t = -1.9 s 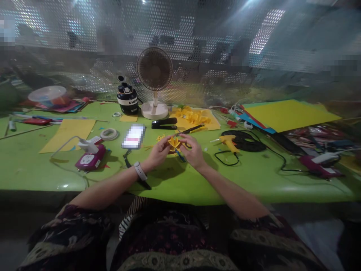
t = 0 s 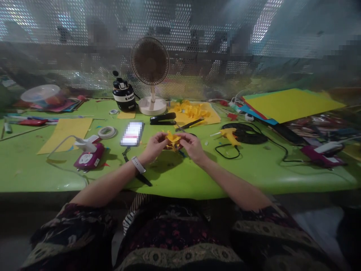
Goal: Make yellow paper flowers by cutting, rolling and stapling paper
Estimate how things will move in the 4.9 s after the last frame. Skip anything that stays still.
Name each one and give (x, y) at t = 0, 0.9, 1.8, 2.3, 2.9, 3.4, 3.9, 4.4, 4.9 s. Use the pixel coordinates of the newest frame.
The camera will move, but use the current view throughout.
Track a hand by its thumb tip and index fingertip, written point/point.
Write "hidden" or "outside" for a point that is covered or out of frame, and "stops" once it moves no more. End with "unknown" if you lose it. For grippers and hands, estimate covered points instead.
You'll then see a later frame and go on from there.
yellow paper flower: (173, 139) (173, 139) (171, 151) stops
thin yellow paper strip: hidden hidden hidden (170, 138) (175, 140) (180, 134) (177, 135) (166, 125) (160, 120)
left hand: (174, 139)/(171, 139) (171, 137)/(168, 140) (157, 146)/(156, 148) (165, 137)/(165, 139) (173, 148)/(175, 147) (174, 141)/(173, 139) (177, 145)/(176, 145) (166, 131)/(167, 132) (160, 126)/(160, 126)
right hand: (177, 140)/(174, 138) (177, 140)/(177, 141) (175, 144)/(177, 147) (176, 140)/(176, 140) (175, 143)/(169, 139) (180, 136)/(179, 129) (180, 136)/(179, 131) (197, 125)/(196, 124) (184, 152)/(182, 150)

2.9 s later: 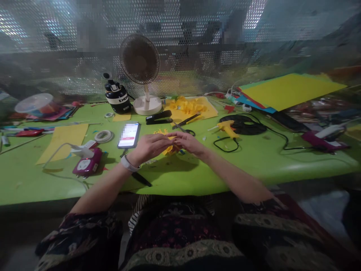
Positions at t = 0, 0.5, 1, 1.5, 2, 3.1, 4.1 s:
thin yellow paper strip: (171, 139) (176, 132) (173, 133) (161, 124) (155, 120) (172, 138) (170, 131)
blue pen-like rolling tool: (180, 151) (180, 151) (180, 151) (180, 151) (179, 147) (183, 133) (175, 136)
left hand: (170, 146)/(172, 145) (170, 139)/(169, 137) (174, 143)/(173, 143) (162, 130)/(162, 131) (155, 125)/(156, 126) (171, 143)/(171, 142) (168, 135)/(169, 134)
right hand: (171, 142)/(166, 138) (176, 134)/(175, 127) (176, 134)/(174, 129) (194, 121)/(192, 120) (182, 150)/(180, 148) (174, 133)/(180, 136) (173, 135)/(175, 143)

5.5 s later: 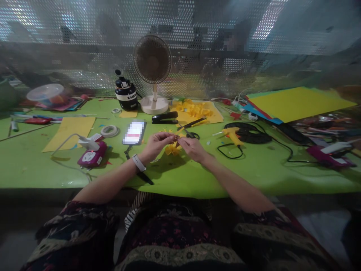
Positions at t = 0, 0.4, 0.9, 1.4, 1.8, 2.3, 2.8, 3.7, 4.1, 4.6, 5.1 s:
right hand: (177, 139)/(176, 148) (177, 138)/(176, 147) (178, 139)/(176, 146) (177, 139)/(175, 147) (176, 140)/(176, 140) stops

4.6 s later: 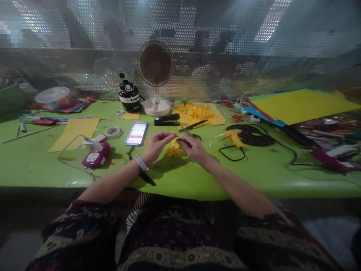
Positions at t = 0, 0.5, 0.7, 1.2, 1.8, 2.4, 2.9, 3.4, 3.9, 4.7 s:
right hand: (177, 144)/(177, 143) (179, 141)/(178, 142) (179, 141)/(177, 142) (177, 144)/(177, 142) (177, 144)/(178, 142) (176, 144)/(181, 145) (177, 143)/(180, 144) (182, 138)/(184, 140) (180, 139)/(182, 142) (176, 144)/(177, 143)

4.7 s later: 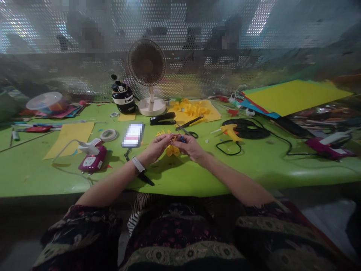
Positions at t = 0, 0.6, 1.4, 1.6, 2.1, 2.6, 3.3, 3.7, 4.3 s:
blue pen-like rolling tool: (182, 139) (188, 134) (182, 133) (182, 134) (182, 137) stops
left hand: (173, 135)/(175, 136) (177, 142)/(177, 139) (169, 134)/(169, 132) (170, 135)/(170, 133) (169, 134)/(170, 132) (172, 137)/(172, 134) (172, 139)/(172, 137) (172, 139)/(171, 137) (169, 136)/(167, 136)
right hand: (172, 143)/(173, 141) (179, 133)/(182, 135) (178, 132)/(178, 141) (178, 132)/(180, 140) (177, 136)/(177, 140) (177, 136)/(177, 142) (176, 139)/(175, 143) (176, 139)/(175, 145) (174, 140)/(172, 139)

